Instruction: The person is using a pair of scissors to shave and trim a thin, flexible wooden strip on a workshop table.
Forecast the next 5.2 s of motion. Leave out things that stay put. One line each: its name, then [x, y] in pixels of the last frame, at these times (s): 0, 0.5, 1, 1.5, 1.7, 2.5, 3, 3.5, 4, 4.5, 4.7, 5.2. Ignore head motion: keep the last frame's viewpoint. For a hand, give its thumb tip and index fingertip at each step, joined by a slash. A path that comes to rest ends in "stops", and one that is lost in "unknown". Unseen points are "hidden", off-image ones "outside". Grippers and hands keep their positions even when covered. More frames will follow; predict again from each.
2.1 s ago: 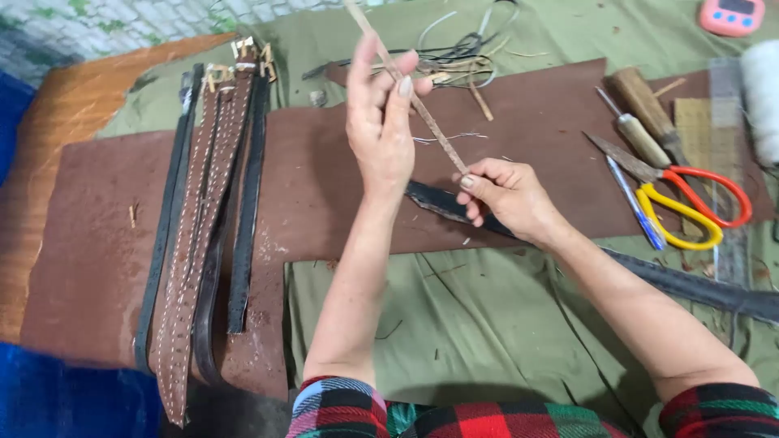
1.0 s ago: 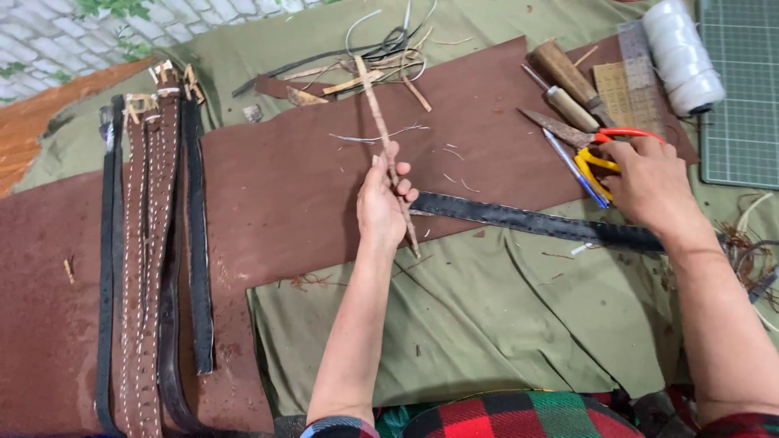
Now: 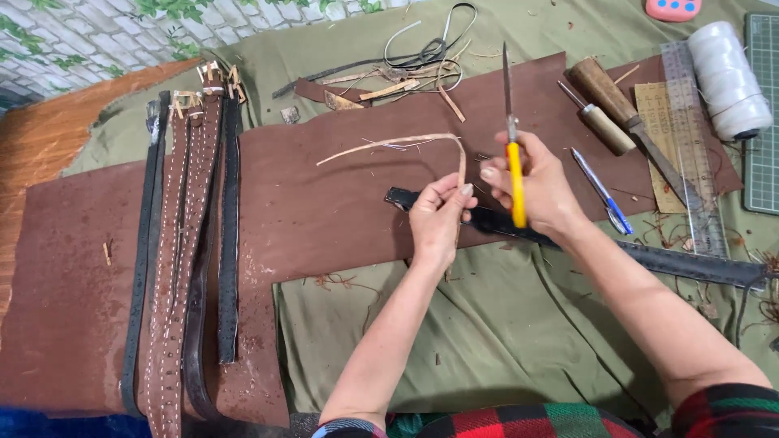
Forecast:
thin tan flexible strip: [455, 139] [486, 176] [473, 178] [468, 162] [480, 181] [398, 156] [406, 162] [410, 163] [407, 162] [409, 102] [500, 134] [558, 139]
scissors with yellow and red handles: [512, 146] [500, 135] [483, 155] [491, 147] [486, 156] [448, 210] [447, 208] [450, 213] [452, 212] [569, 171] [565, 137] [627, 108]
left hand: [468, 186]/[459, 177] [454, 171]/[450, 158] [459, 149]/[448, 133] [433, 138]/[430, 135] [423, 135]/[422, 130] [366, 133]/[358, 114] [371, 133]/[363, 115] [379, 139]/[372, 122] [376, 137]/[371, 123] [373, 141]/[368, 145] [461, 160]/[449, 164] [452, 167]/[509, 165]
right hand: [483, 173]/[498, 138] [474, 163]/[480, 133] [469, 188]/[465, 160] [488, 189]/[478, 156] [483, 195]/[473, 162] [440, 242]/[451, 182] [436, 243]/[452, 181] [442, 232]/[452, 185] [437, 241]/[452, 185] [526, 185]/[559, 136] [520, 169]/[538, 130] [565, 129]/[591, 101]

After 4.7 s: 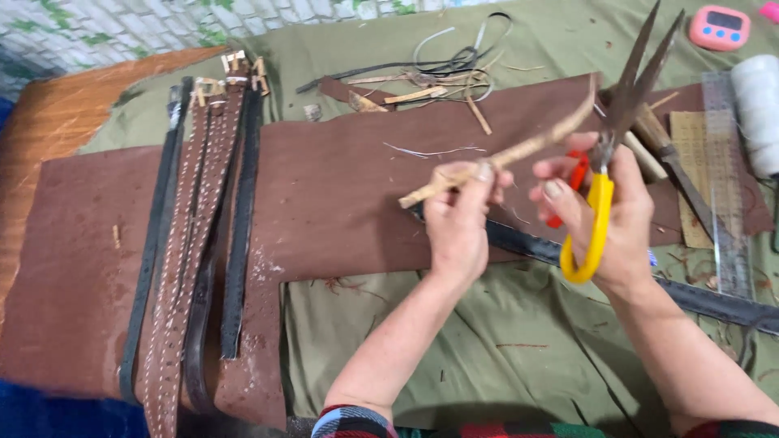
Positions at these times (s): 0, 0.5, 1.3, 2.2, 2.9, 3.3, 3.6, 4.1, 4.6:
thin tan flexible strip: [529, 147] [590, 158] [583, 149] [383, 112] [381, 117] [384, 116] stops
scissors with yellow and red handles: [605, 158] [665, 135] [624, 151] [500, 222] [491, 226] stops
left hand: [486, 170]/[473, 173] [477, 176]/[535, 180] [524, 202]/[549, 217] [405, 144]/[395, 122] [398, 143]/[388, 120] [403, 146]/[393, 122] [407, 148]/[398, 123] stops
right hand: [548, 186]/[571, 147] [600, 148]/[630, 122] [564, 166]/[592, 137] [476, 261]/[491, 195] [471, 260]/[489, 196] [470, 258]/[490, 196] [472, 257]/[489, 197] [471, 254]/[486, 198] [474, 248]/[488, 201]

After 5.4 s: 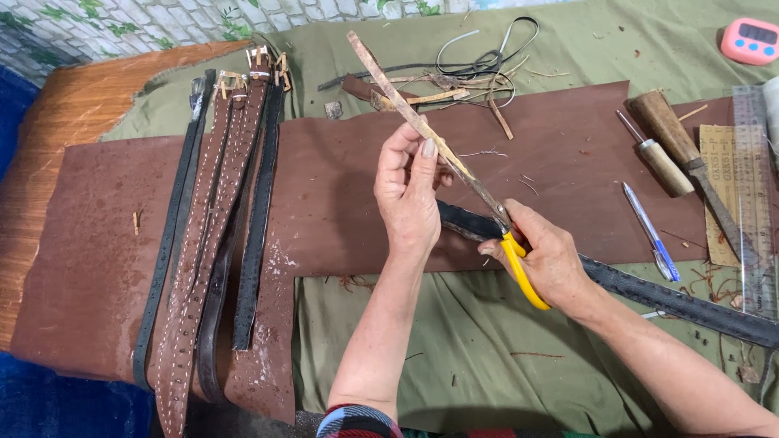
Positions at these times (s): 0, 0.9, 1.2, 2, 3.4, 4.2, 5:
thin tan flexible strip: [407, 111] [406, 109] [413, 98] [448, 80] [451, 86] [453, 88] [455, 93]
scissors with yellow and red handles: [505, 229] [505, 228] [511, 231] [527, 217] stops
left hand: [428, 145]/[422, 125] [430, 147]/[423, 126] [438, 137]/[430, 114] [468, 117]/[463, 98] [472, 123]/[466, 100] [475, 129]/[469, 108] [480, 142]/[473, 117]
right hand: [489, 246]/[500, 211] [487, 239]/[501, 211] [487, 246]/[504, 207] [501, 220]/[518, 195] [498, 233]/[522, 193] [509, 224]/[518, 204] [497, 235]/[520, 195]

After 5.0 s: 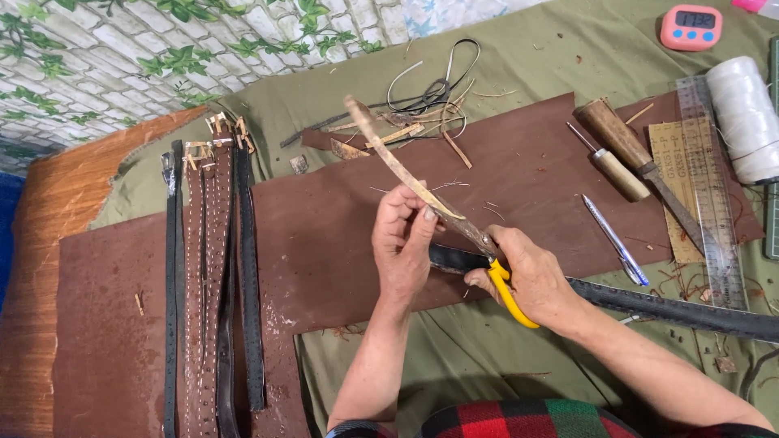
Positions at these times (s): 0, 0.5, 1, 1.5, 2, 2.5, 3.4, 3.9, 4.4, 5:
thin tan flexible strip: [396, 167] [402, 167] [404, 168] [405, 167] [410, 171] [413, 169] [415, 170] [407, 174] [412, 177] [417, 182]
left hand: [428, 209]/[418, 183] [434, 211]/[426, 186] [434, 212]/[426, 188] [432, 209]/[431, 198] [433, 210]/[434, 210] [438, 210]/[441, 212] stops
right hand: [468, 274]/[482, 233] [469, 268]/[482, 236] [475, 260]/[482, 239] [476, 260]/[482, 242] [466, 273]/[485, 232] [468, 265]/[482, 234] [476, 260]/[483, 242] [468, 270]/[485, 235] [469, 270]/[481, 240] [472, 263]/[478, 243]

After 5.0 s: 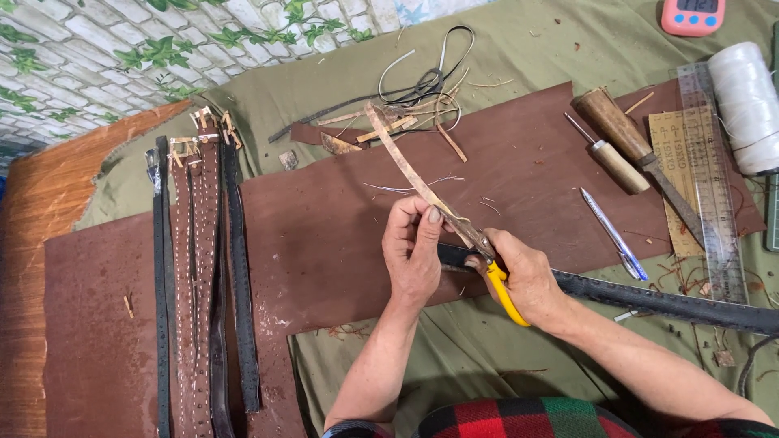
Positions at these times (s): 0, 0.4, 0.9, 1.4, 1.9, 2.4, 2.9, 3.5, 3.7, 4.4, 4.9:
thin tan flexible strip: [414, 179] [413, 179] [416, 184] [418, 183] [417, 185] [411, 189] [414, 193] [415, 193] [414, 191] [419, 196] [424, 195]
right hand: [471, 260]/[477, 239] [475, 258]/[478, 240] [460, 270]/[477, 232] [468, 262]/[474, 242] [471, 262]/[475, 246] [462, 270]/[478, 240] [461, 269]/[472, 246] [467, 274]/[469, 256] [465, 267]/[478, 242] [462, 275]/[477, 241] [466, 276]/[469, 251]

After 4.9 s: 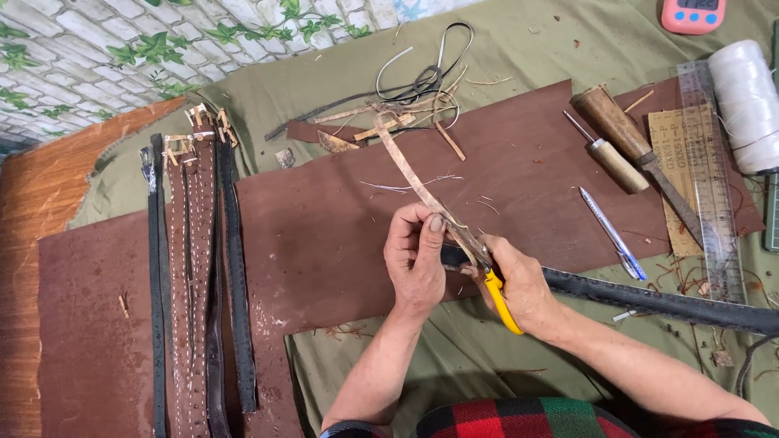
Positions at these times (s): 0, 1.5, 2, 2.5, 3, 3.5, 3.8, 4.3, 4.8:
thin tan flexible strip: [424, 195] [427, 197] [432, 198] [427, 199] [431, 201] [426, 201] [435, 203] stops
right hand: [465, 276]/[468, 251] [466, 275]/[474, 247] [476, 274]/[473, 248] [464, 265]/[475, 235] [467, 274]/[471, 248] [471, 271]/[471, 246] [463, 268]/[473, 239] [471, 276]/[472, 246] [465, 269]/[476, 238]

